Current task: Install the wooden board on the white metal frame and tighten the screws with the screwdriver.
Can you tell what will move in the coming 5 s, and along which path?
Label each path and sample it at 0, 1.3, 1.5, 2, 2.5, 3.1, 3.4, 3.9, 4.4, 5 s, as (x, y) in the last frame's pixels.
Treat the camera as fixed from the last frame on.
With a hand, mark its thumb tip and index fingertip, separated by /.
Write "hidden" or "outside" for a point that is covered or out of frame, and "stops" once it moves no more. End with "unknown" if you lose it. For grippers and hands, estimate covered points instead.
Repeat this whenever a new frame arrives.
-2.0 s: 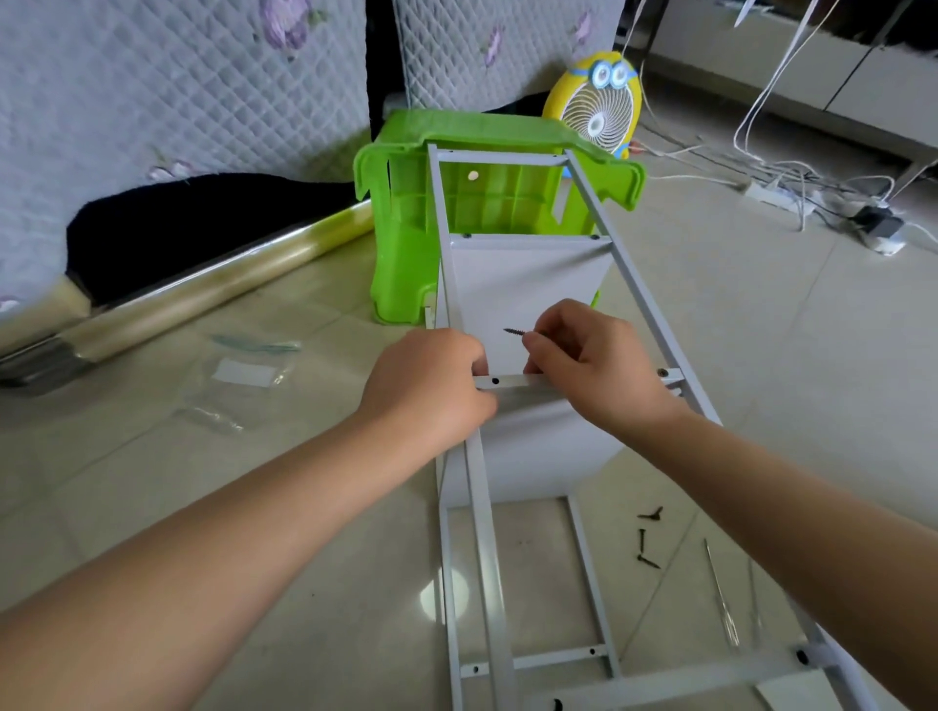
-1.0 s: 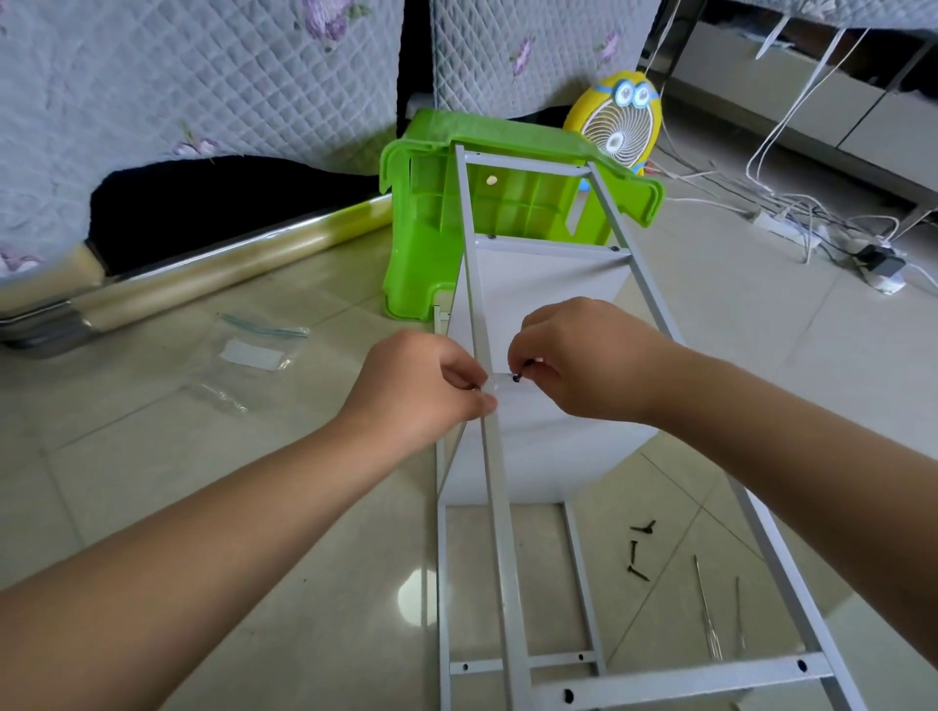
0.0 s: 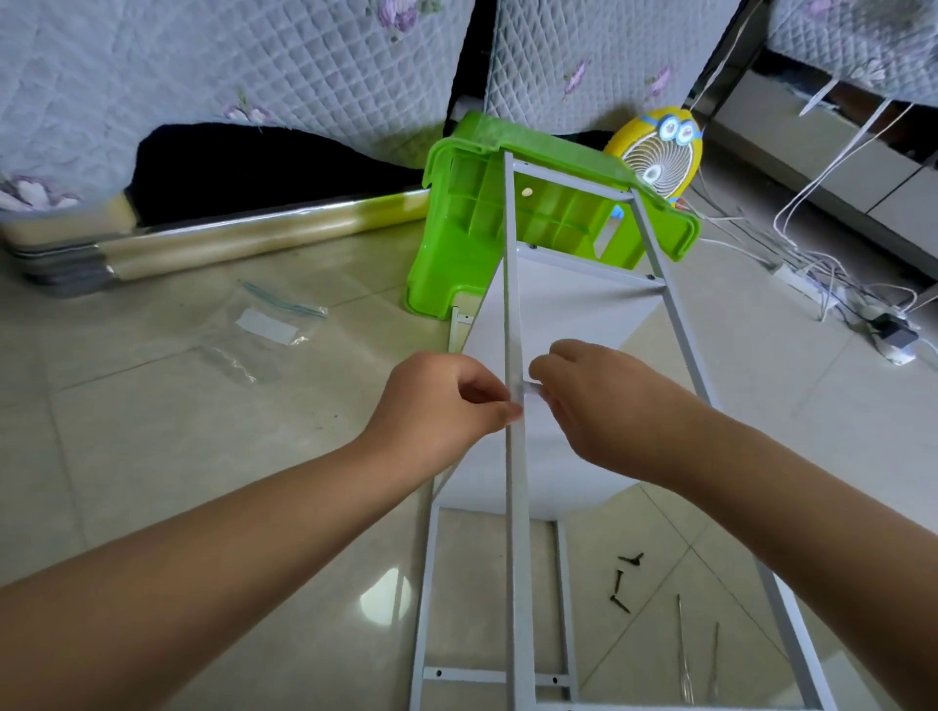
clear-handled screwdriver: (683, 655) (683, 655) (683, 655) (683, 655) (683, 655) (683, 655) (683, 655) (691, 631) (754, 538) (681, 372)
left hand: (521, 404)/(515, 401) (517, 390)/(510, 380) (518, 387)/(512, 383) (521, 385)/(514, 383) (521, 383)/(515, 378) (586, 386)/(579, 369) (778, 464)/(698, 439) (768, 454)/(707, 418) (765, 460)/(729, 418) (529, 380)/(535, 335)
right hand: (536, 382)/(532, 387) (579, 395)/(565, 384) (579, 395)/(566, 390) (535, 358)/(569, 397) (544, 376)/(552, 373) (706, 389)/(710, 407) (768, 577)/(763, 596) (702, 661)/(694, 658) (736, 557)/(728, 560) (682, 367)/(686, 366)

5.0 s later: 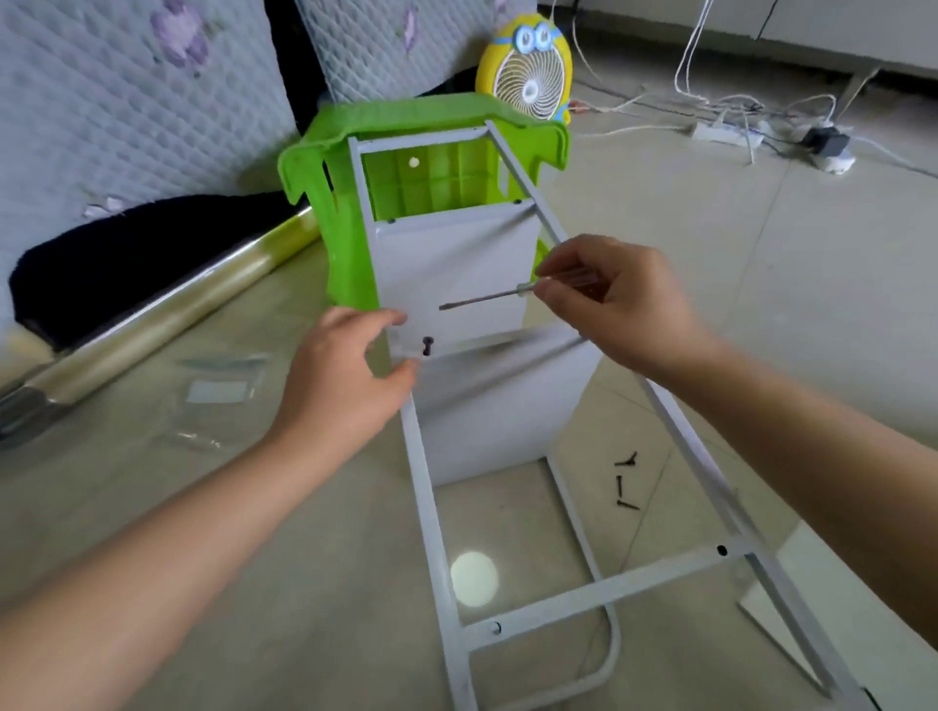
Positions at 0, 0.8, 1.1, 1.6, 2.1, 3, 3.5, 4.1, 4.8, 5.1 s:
clear-handled screwdriver: (520, 290) (452, 276) (442, 271) (439, 270) (406, 271) (407, 271) (397, 270) (423, 273) stops
left hand: (414, 351)/(406, 308) (419, 350)/(418, 336) (419, 348)/(418, 336) (415, 350)/(411, 333) (415, 366)/(394, 370) (416, 364)/(392, 370) (415, 366)/(391, 370) (410, 361)/(397, 341) (407, 361)/(390, 375) (410, 359)/(400, 380)
right hand: (529, 284)/(530, 281) (466, 198)/(474, 226) (455, 202)/(459, 231) (439, 214)/(447, 238) (389, 231)/(408, 248) (396, 229)/(402, 217) (356, 199)/(436, 197) (406, 217)/(438, 208) (441, 224)/(432, 227) (405, 220)/(474, 212)

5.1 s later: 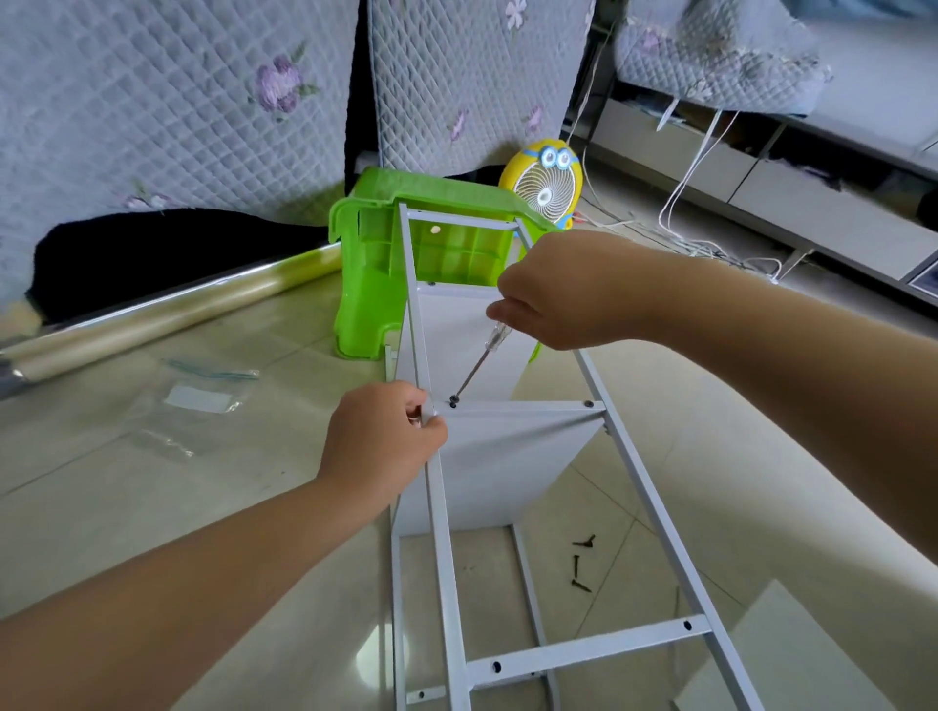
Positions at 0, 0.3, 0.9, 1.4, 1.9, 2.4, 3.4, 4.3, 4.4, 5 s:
clear-handled screwdriver: (492, 343) (491, 343) (476, 344) (499, 346) (485, 354) (467, 348) (487, 342) (495, 351) (488, 352) (481, 374)
left hand: (444, 408)/(427, 425) (432, 420)/(414, 437) (436, 415)/(425, 421) (444, 409)/(426, 403) (429, 410)/(424, 393) (429, 409)/(421, 409) (431, 410)/(424, 406) (431, 411)/(421, 409) (432, 414)/(424, 402) (434, 417)/(430, 401)
right hand: (482, 297)/(545, 306) (489, 305)/(523, 296) (461, 301)/(518, 300) (519, 316)/(520, 307) (472, 320)/(508, 320) (473, 299)/(474, 301) (503, 308)/(497, 314) (480, 297)/(535, 315) (472, 302)/(500, 307) (494, 338)/(495, 332)

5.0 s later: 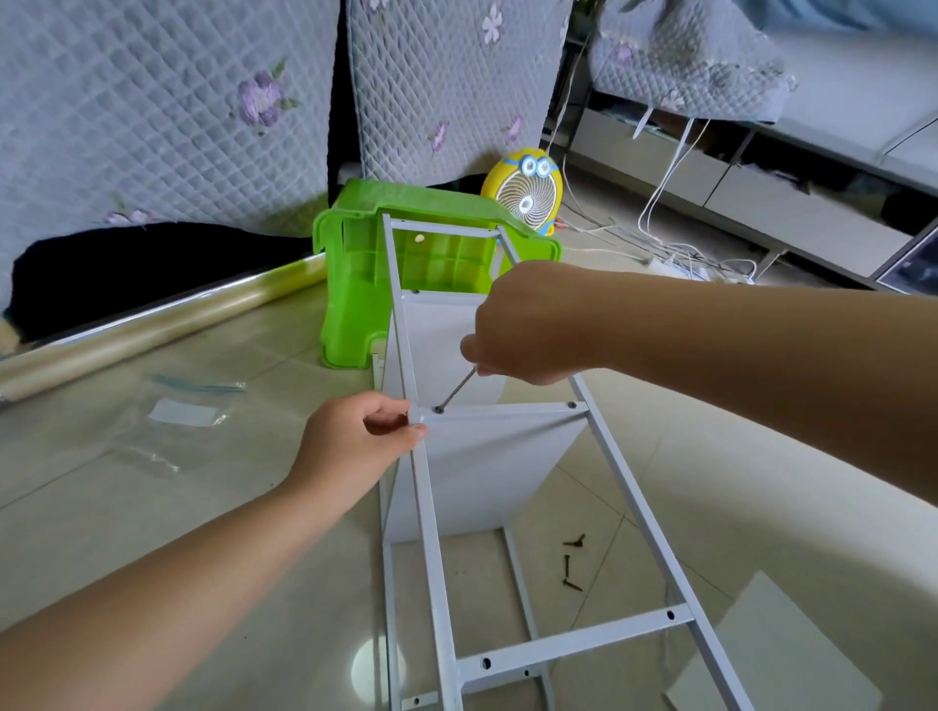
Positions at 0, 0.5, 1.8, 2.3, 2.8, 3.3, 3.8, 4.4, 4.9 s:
clear-handled screwdriver: (466, 378) (460, 384) (635, 575) stops
white wooden board: (777, 652) (777, 652) (777, 652) (777, 652) outside (779, 710) (821, 536) (775, 477) (747, 579)
left hand: (421, 422)/(417, 407) (418, 430)/(411, 412) (581, 411)/(538, 417) (631, 396)/(575, 410) (745, 633)/(728, 623) (711, 676)/(675, 657) (758, 492)/(693, 496) (709, 432)/(649, 432) (614, 445)/(560, 408)
right hand: (477, 343)/(478, 338) (453, 343)/(485, 358) (637, 590)/(639, 604) (705, 597)/(710, 603) outside outside (853, 547)/(842, 555) (842, 438)/(833, 450) (767, 504)/(778, 520)

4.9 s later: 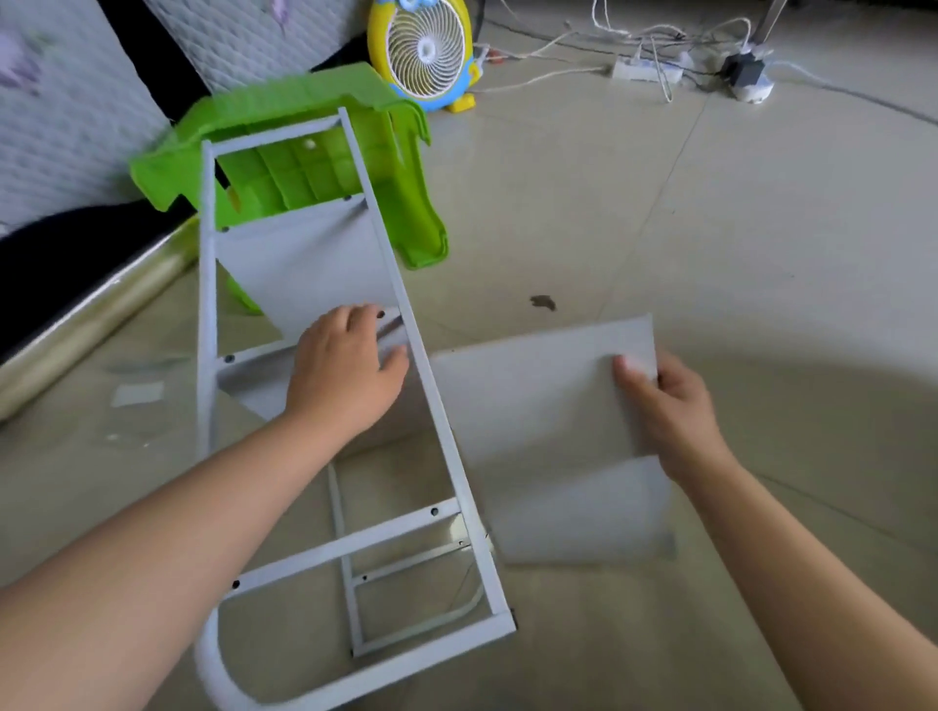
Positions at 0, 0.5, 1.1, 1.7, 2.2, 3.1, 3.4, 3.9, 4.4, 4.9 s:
white wooden board: (550, 443) (488, 460) (472, 484) (473, 491) (467, 481) (446, 480) (453, 494) (423, 545) (417, 516) (424, 481)
white metal shelf frame: (337, 396) (337, 396) (337, 396) (337, 396) (337, 396) (337, 396) (337, 396) (337, 396) (278, 400) (292, 357)
left hand: (407, 343)/(380, 312) (377, 341)/(371, 297) (363, 364)/(372, 300) (335, 356)/(358, 300) (347, 386)/(358, 303) (376, 426)/(391, 394) (364, 501)/(399, 464) (315, 502)/(349, 514) (298, 541)/(291, 533) (360, 470)/(362, 432)
right hand: (609, 354)/(614, 369) (512, 422)/(510, 419) (508, 471)/(511, 464) (540, 491)/(553, 493) (532, 483)/(511, 467) (487, 479)/(489, 468) (496, 500)/(500, 489) (469, 557)/(475, 535) (468, 514)/(493, 504) (470, 465)/(489, 473)

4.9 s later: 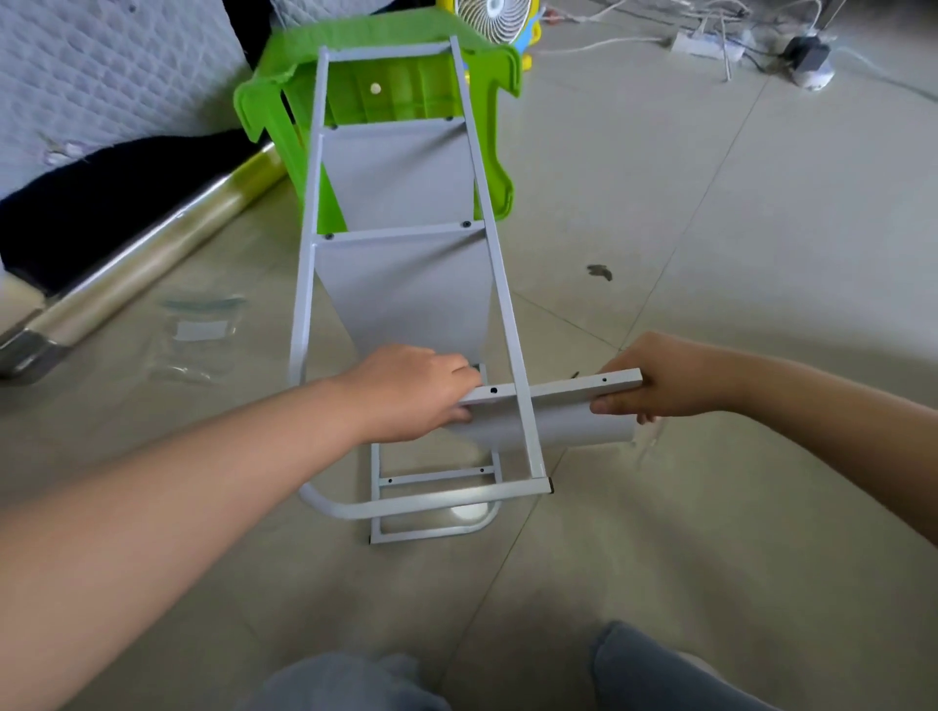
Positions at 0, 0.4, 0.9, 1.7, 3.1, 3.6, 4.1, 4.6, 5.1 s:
white wooden board: (545, 413) (550, 405) (559, 419) (560, 412) (571, 429) (538, 425) (494, 421) (431, 430) (434, 433)
left hand: (484, 399)/(477, 368) (487, 396)/(488, 340) (451, 404)/(463, 346) (489, 383)/(486, 362) (499, 407)/(486, 374) (491, 396)/(474, 392) (449, 389)/(421, 378) (375, 385)/(367, 369) (435, 384)/(420, 375)
right hand: (585, 403)/(603, 411) (603, 399)/(621, 408) (622, 418)/(641, 427) (625, 410)/(655, 420) (591, 410)/(611, 403) (561, 409)/(591, 403) (570, 403)/(585, 392) (516, 407)/(552, 421) (515, 397)/(517, 409)

